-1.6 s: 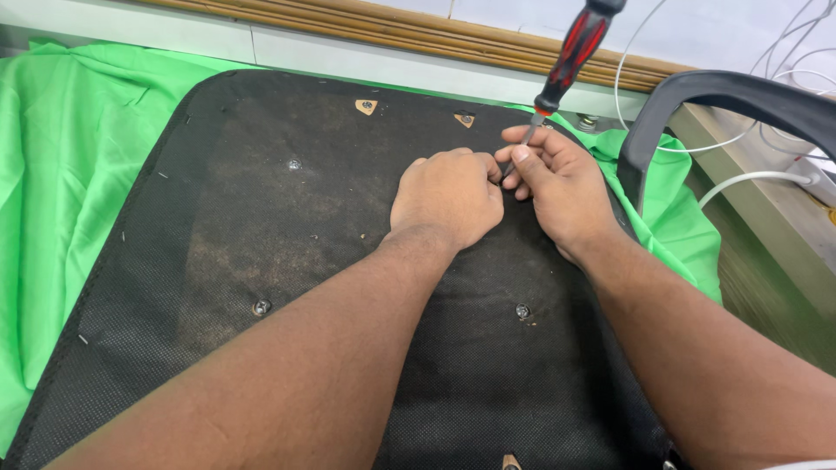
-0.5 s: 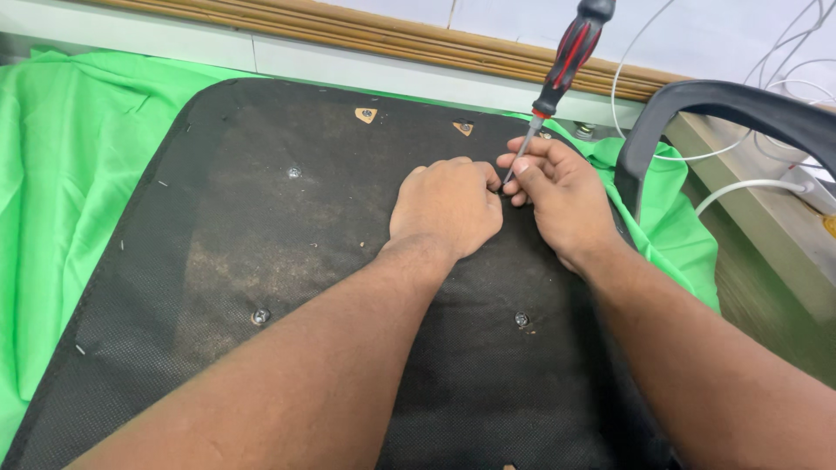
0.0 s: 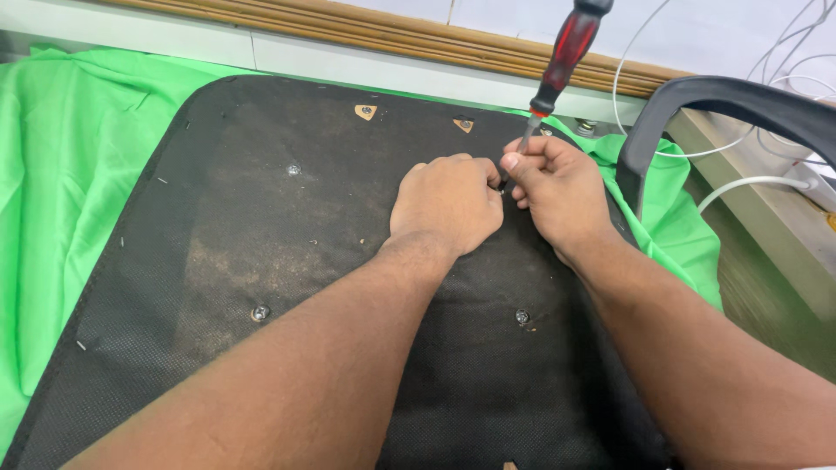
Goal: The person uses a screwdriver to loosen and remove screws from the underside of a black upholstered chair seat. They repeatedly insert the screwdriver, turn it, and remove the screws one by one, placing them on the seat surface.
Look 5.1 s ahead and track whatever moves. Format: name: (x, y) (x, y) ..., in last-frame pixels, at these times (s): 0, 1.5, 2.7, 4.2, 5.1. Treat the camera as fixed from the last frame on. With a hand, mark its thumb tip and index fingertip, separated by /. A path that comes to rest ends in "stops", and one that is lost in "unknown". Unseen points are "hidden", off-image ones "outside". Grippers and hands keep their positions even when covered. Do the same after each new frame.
red and black screwdriver: (553, 82) (608, 211) (575, 197) (550, 213) (565, 201)
left hand: (487, 188)/(490, 189) (497, 318)/(489, 289) (507, 292)/(494, 283) (509, 293)/(500, 283) (538, 257)/(528, 263)
right hand: (509, 160)/(507, 157) (536, 255)/(526, 258) (524, 260)/(515, 258) (626, 105)/(550, 171) (642, 102)/(585, 108)

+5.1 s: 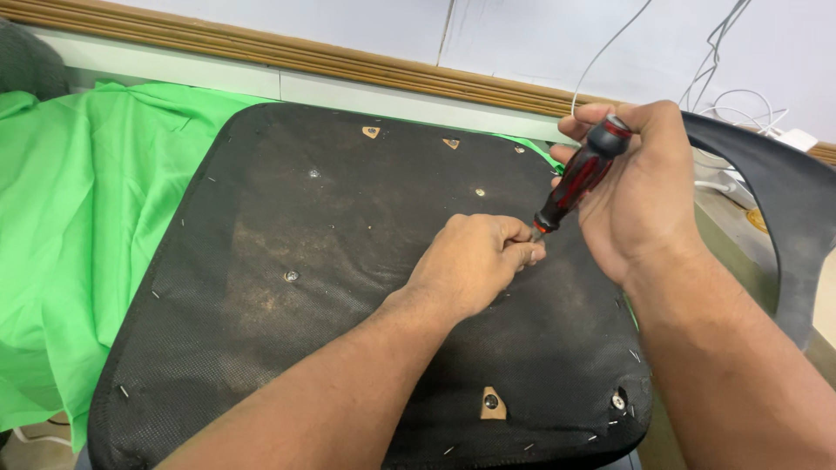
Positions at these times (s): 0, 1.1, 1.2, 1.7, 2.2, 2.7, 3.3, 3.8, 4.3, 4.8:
red and black screwdriver: (564, 198) (555, 193) (561, 192) (567, 197) (577, 198) (592, 201) (565, 187) (610, 197) (609, 201) (601, 198)
left hand: (539, 251)/(531, 258) (537, 262)/(531, 254) (530, 255)/(538, 245) (541, 269)/(510, 272) (529, 286)/(510, 275) (521, 282)/(496, 270) (508, 288)/(496, 279) (515, 287)/(499, 275) (509, 290)/(488, 292) (525, 279)/(497, 268)
right hand: (632, 105)/(582, 112) (618, 103)/(589, 96) (628, 103)/(597, 96) (587, 135)/(579, 118) (565, 167)/(546, 196) (518, 259)/(515, 235) (519, 259)/(515, 239) (548, 247)/(542, 233) stops

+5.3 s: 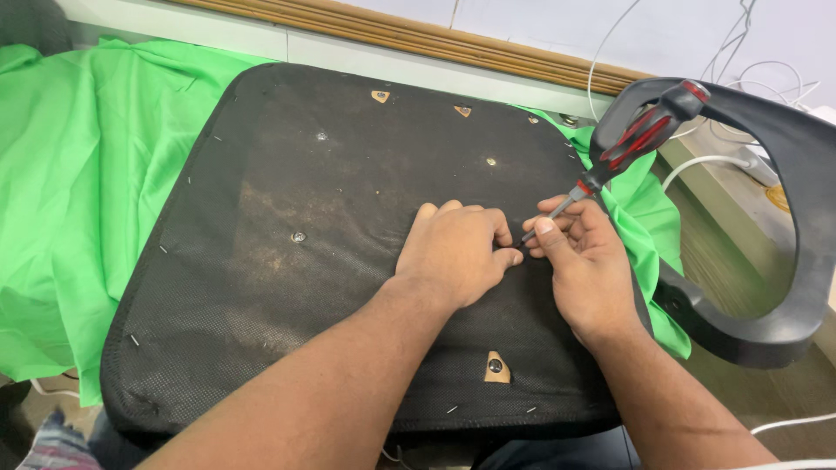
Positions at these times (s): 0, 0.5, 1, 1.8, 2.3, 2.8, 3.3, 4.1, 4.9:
left hand: (520, 259)/(500, 254) (519, 265)/(512, 241) (520, 264)/(511, 247) (528, 249)/(500, 239) (527, 253)/(501, 230) (531, 255)/(503, 228) (528, 258)/(498, 228) (514, 262)/(501, 234) (509, 255)/(497, 239)

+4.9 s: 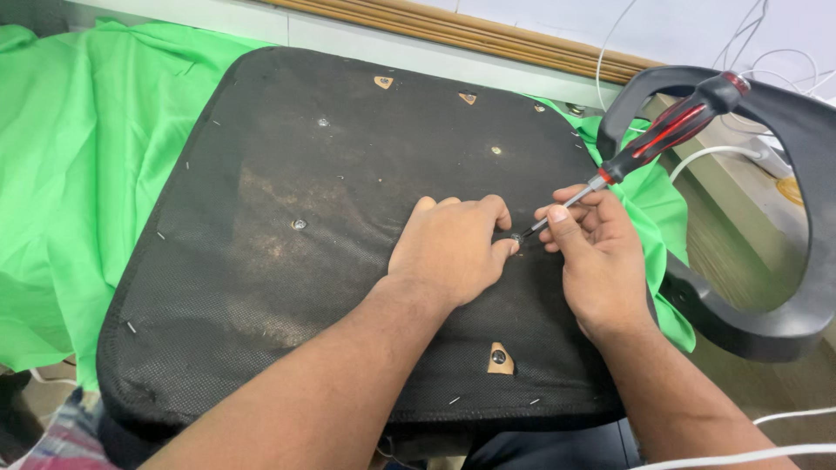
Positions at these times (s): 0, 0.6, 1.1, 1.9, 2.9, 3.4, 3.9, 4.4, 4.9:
red and black screwdriver: (627, 159) (593, 154) (608, 159) (607, 151) (613, 156) (638, 163) (631, 157) (627, 157) (621, 157)
left hand: (513, 247)/(500, 231) (511, 251)/(499, 241) (511, 250)/(503, 239) (509, 248)/(502, 237) (510, 251)/(498, 242) (533, 252)/(506, 238) (532, 257)/(504, 237) (530, 247)/(510, 228) (526, 241)/(522, 235)
right hand: (554, 209)/(555, 198) (540, 218)/(526, 206) (531, 221)/(557, 189) (533, 214)/(561, 192) (544, 209)/(532, 187) (569, 201)/(561, 186) (565, 205)/(559, 188) stops

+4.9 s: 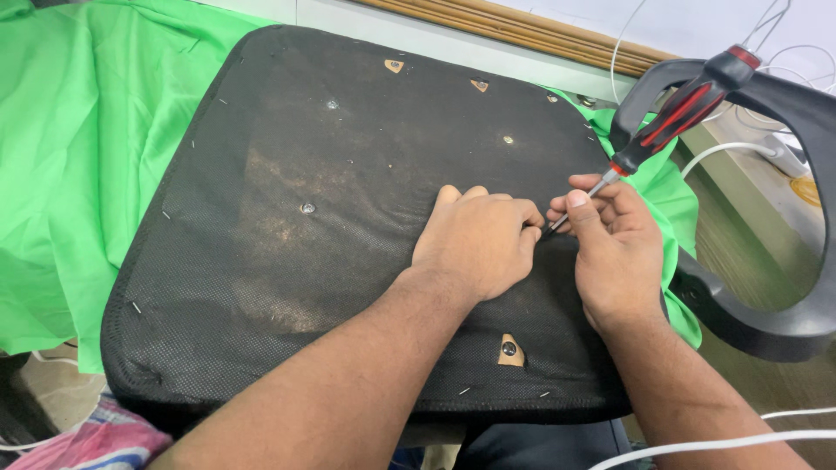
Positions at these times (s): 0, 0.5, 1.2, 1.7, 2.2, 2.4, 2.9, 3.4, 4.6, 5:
red and black screwdriver: (640, 149) (647, 154) (644, 154) (595, 127) (605, 133) (593, 131) (605, 132) (607, 125) (634, 139) (632, 140)
left hand: (539, 232)/(534, 226) (541, 238)/(524, 228) (544, 233)/(527, 224) (540, 243)/(525, 227) (537, 243)/(518, 231) (535, 242)/(516, 230) (537, 243)/(516, 229) (536, 242)/(516, 226) (543, 237)/(519, 226) (544, 230)/(525, 229)
right hand: (575, 197)/(571, 185) (577, 193)/(574, 183) (576, 192)/(569, 179) (551, 199)/(553, 190) (537, 201)/(544, 186) (538, 205)/(546, 196) (536, 206)/(544, 188) (539, 203)/(551, 185) (571, 198)/(560, 179) (549, 201)/(554, 177)

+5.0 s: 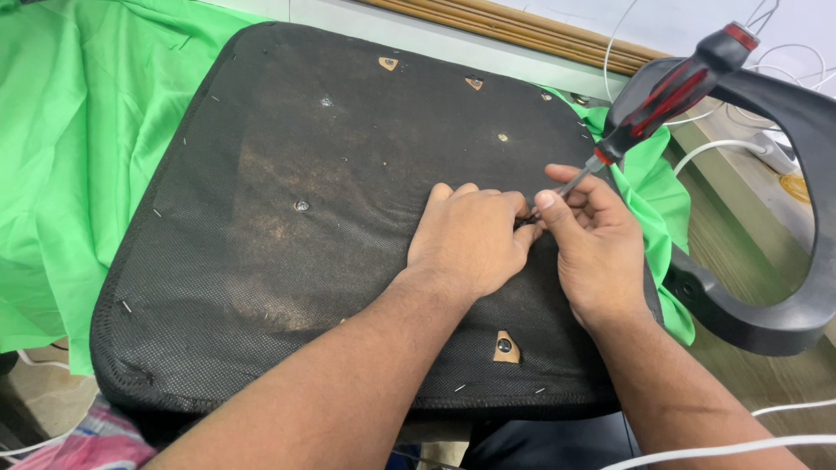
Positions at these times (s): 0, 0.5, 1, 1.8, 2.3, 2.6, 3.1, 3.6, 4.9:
red and black screwdriver: (624, 137) (637, 139) (636, 138) (460, 175) stops
left hand: (538, 227)/(519, 226) (524, 234)/(514, 226) (530, 231)/(525, 222) (532, 229)/(508, 231) (514, 215)/(510, 215) (512, 221)/(509, 224) (512, 219)/(511, 219) (514, 220)/(510, 218) (506, 227)/(497, 215)
right hand: (543, 198)/(548, 174) (564, 192)/(553, 169) (568, 194)/(563, 174) (553, 207)/(542, 191) (525, 222)/(525, 215) (524, 224)/(522, 200) (529, 228)/(536, 204) (527, 223)/(539, 203) (536, 220)/(546, 202)

